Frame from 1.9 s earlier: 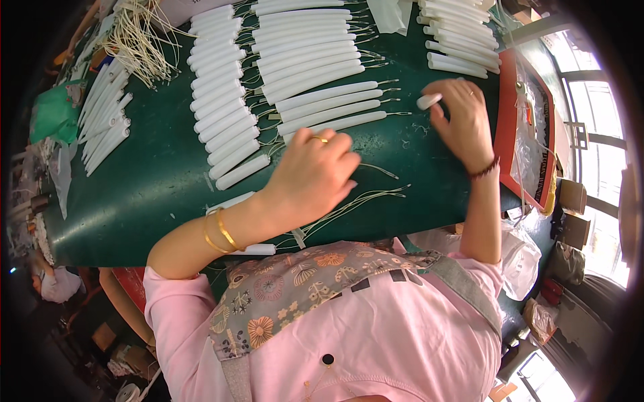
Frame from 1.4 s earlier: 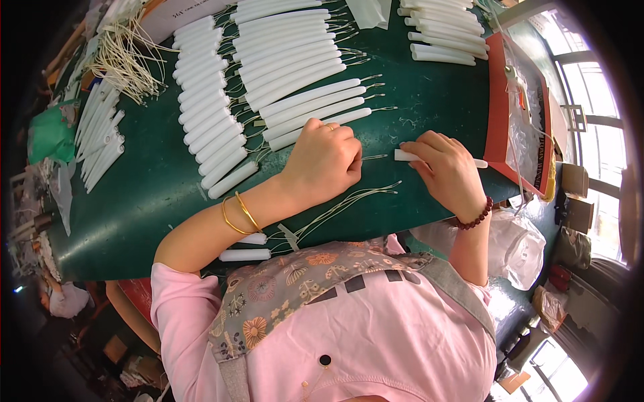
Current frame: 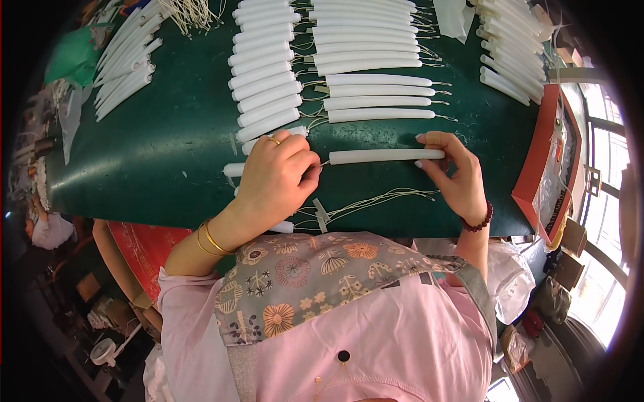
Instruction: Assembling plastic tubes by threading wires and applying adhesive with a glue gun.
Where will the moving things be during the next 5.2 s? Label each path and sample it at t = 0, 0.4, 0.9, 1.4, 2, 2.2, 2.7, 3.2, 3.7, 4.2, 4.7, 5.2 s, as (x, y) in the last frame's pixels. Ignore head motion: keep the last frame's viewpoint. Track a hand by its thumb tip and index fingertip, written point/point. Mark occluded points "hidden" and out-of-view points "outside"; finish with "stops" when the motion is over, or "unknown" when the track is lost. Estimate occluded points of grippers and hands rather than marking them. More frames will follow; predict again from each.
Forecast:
long white plastic tube: (387, 156) (385, 152) (388, 158) (383, 147) (380, 155) (381, 151) (367, 129) (377, 127) stops
long white plastic tube: (505, 89) (505, 89) (505, 89) (505, 89) (505, 89) (505, 89) (505, 89) (505, 89) (505, 89) (506, 87) (482, 107) (463, 152)
short white tube with wires: (254, 169) (255, 161) (254, 161) (257, 159) (262, 158) (268, 158) (278, 133) (280, 150) stops
short white tube with wires: (273, 206) (273, 206) (273, 206) (273, 206) (273, 206) (273, 206) (273, 206) (269, 196) (279, 166) (269, 156) (273, 167) (275, 166)
left hand: (319, 169)/(312, 166) (316, 163)/(324, 148) (309, 164)/(317, 153) (315, 158)/(318, 152) (312, 161)/(315, 162) (319, 163)/(316, 155) (299, 161)/(294, 152) (328, 192)/(328, 179) (345, 163)/(340, 157) (337, 153)/(331, 153) (368, 150)/(363, 148) (367, 148)/(360, 146)
right hand: (423, 165)/(423, 147) (418, 163)/(412, 149) (418, 167)/(418, 141) (418, 164)/(416, 144) (421, 161)/(416, 148) (418, 161)/(417, 142) (401, 147)/(410, 132) (385, 184)/(381, 173) (435, 150)/(423, 135) (487, 92)/(489, 78) (482, 109)/(480, 96) (445, 160)/(437, 139)

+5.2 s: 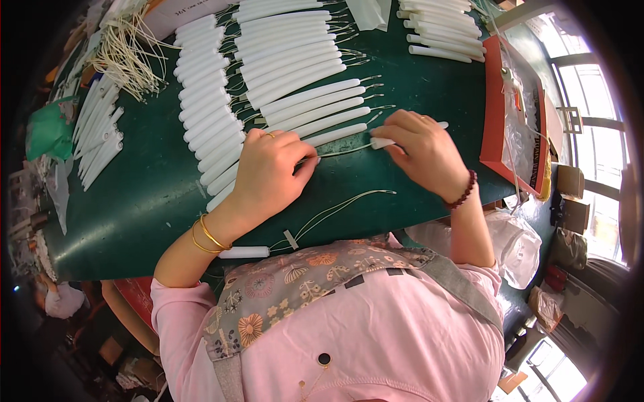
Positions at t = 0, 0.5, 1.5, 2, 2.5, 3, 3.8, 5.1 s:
long white plastic tube: (410, 135) (376, 151) (352, 160) (346, 165) (327, 144) stops
long white plastic tube: (440, 53) (440, 53) (440, 53) (440, 53) (438, 51) (417, 171) (376, 167) (365, 175)
left hand: (314, 161)/(306, 161) (267, 196)/(265, 181) (278, 188)/(277, 186) (282, 174)/(274, 172) (304, 226)/(296, 206) (362, 193)/(358, 191) (287, 236)/(289, 209) (302, 190)/(308, 176)
right hand: (393, 148)/(377, 131) (403, 149)/(397, 137) (377, 158)/(374, 142) (372, 167)/(367, 152) (407, 64)/(400, 51) (409, 179)/(398, 159) (401, 173)/(390, 152) (403, 170)/(398, 158)

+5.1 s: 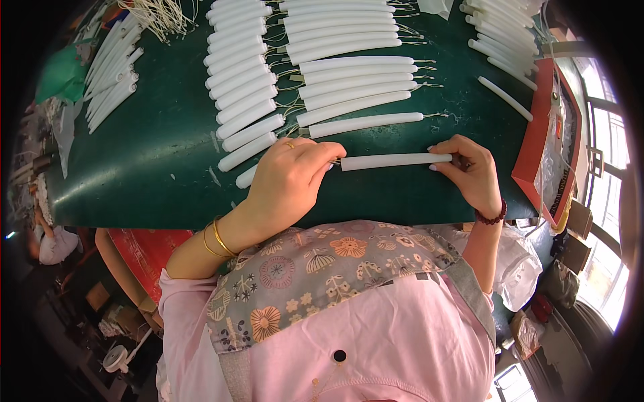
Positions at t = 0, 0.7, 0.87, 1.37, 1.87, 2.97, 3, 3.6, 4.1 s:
long white plastic tube: (396, 161) (389, 154) (373, 145) (361, 138) stops
short white tube with wires: hidden (281, 185) (281, 182) (254, 179) stops
white hot glue gun: (556, 113) (556, 113) (556, 113) (556, 113) (556, 113) (556, 113) (556, 113) (581, 115) (594, 245)
left hand: (328, 162)/(339, 148) (314, 192)/(336, 164) (282, 195)/(297, 167) (266, 180)/(270, 144) (217, 98)/(209, 68) (364, 97)/(382, 91) (366, 101)/(384, 95) (381, 132)/(394, 125) (513, 182)/(528, 178)
right hand: (435, 165)/(433, 152) (426, 164)/(425, 146) (413, 153)/(413, 135) (486, 94)/(484, 78) outside (586, 176)/(586, 170) (586, 165)/(584, 160) (576, 128)/(575, 130) (588, 246)/(589, 230)

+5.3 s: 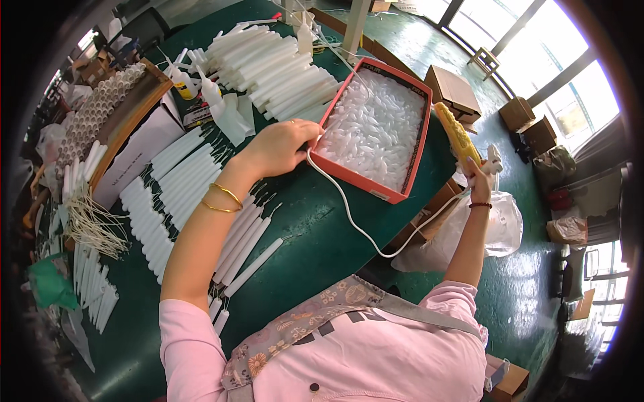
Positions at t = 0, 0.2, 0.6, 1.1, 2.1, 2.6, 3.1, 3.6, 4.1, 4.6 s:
white hot glue gun: (492, 166) (492, 165) (491, 152) (472, 78) (396, 49) (447, 43) (337, 210) (344, 227) (378, 195) (353, 241)
red box of plastic flame tips: (372, 129) (365, 127) (366, 125) (365, 140) (356, 138) (345, 139) (340, 150) stops
long yellow brush: (456, 136) (455, 140) (456, 120) (423, 64) (352, 60) (340, 69) stops
left hand: (307, 154)/(310, 143) (290, 137)/(294, 130) (365, 207)/(374, 182) (361, 226)/(348, 209) (359, 221)/(346, 206) (346, 240)/(343, 221) (286, 260)/(279, 242) (289, 250)/(282, 239) (286, 250)/(284, 244) (279, 236)/(276, 233)
right hand: (468, 158)/(477, 158) (470, 156)/(478, 159) (471, 138)/(476, 142) (451, 82)/(456, 79) (377, 66)/(383, 53) (425, 45)/(425, 43) (342, 251)/(327, 230) (333, 265)/(327, 234) (373, 233)/(360, 215) (348, 269)/(345, 244)

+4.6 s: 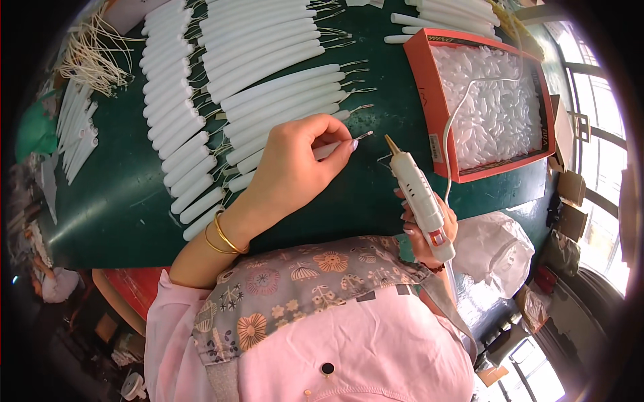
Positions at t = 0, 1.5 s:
white hot glue gun: (419, 199) (414, 158)
right hand: (393, 225)/(408, 196) (398, 206)/(413, 170)

